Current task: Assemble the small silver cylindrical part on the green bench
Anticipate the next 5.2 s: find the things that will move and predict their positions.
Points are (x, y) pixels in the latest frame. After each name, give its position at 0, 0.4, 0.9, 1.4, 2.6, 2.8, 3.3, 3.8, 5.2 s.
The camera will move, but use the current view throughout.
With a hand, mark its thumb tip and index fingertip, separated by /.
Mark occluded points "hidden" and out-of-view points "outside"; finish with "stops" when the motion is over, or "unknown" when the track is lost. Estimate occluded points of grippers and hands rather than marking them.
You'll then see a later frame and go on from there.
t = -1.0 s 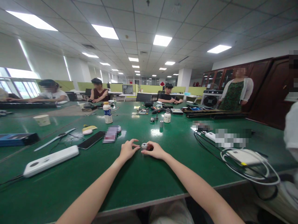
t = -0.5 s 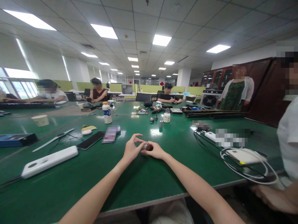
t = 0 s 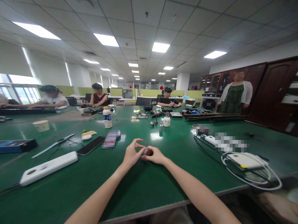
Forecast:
left hand: (144, 149)/(143, 142) (144, 149)/(143, 140) (145, 149)/(144, 140) (146, 149)/(143, 141) (140, 153)/(139, 147) (141, 148)/(139, 143) (145, 148)/(142, 141) stops

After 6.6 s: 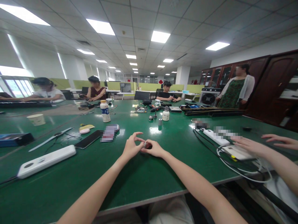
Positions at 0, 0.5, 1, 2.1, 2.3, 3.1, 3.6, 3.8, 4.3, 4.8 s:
left hand: (144, 142)/(143, 134) (143, 140)/(141, 132) (138, 145)/(136, 138) (144, 142)/(142, 134) (143, 143)/(143, 135) (144, 141)/(142, 136) (144, 142)/(142, 134) (144, 142)/(142, 134) (137, 137)/(134, 133) (137, 142)/(135, 138)

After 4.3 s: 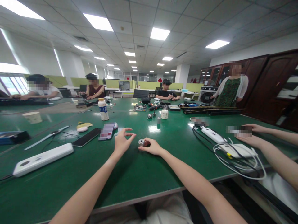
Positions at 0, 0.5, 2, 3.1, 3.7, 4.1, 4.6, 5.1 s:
left hand: (135, 135)/(132, 131) (135, 141)/(133, 136) (143, 140)/(140, 135) (140, 137)/(138, 131) (136, 141)/(134, 137) (141, 140)/(139, 134) (142, 141)/(142, 135) (143, 141)/(141, 133)

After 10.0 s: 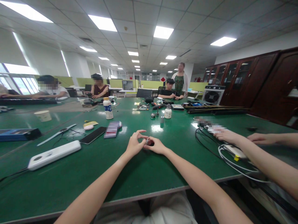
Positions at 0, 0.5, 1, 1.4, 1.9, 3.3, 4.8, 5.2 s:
left hand: (145, 139)/(146, 132) (142, 135)/(139, 129) (141, 138)/(138, 132) (146, 138)/(144, 132) (146, 139)/(143, 131) (147, 139)/(144, 132) (140, 142)/(138, 137) (144, 137)/(142, 132)

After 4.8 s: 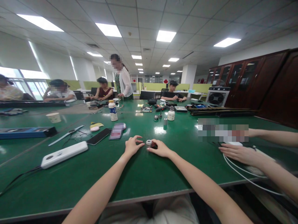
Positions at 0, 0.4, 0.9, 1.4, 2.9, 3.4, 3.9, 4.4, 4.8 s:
left hand: (144, 144)/(142, 139) (148, 139)/(145, 134) (149, 140)/(147, 135) (148, 140)/(148, 135) (143, 142)/(142, 137) (149, 140)/(147, 135) (149, 141)/(149, 136) (151, 141)/(150, 136) (144, 141)/(143, 136)

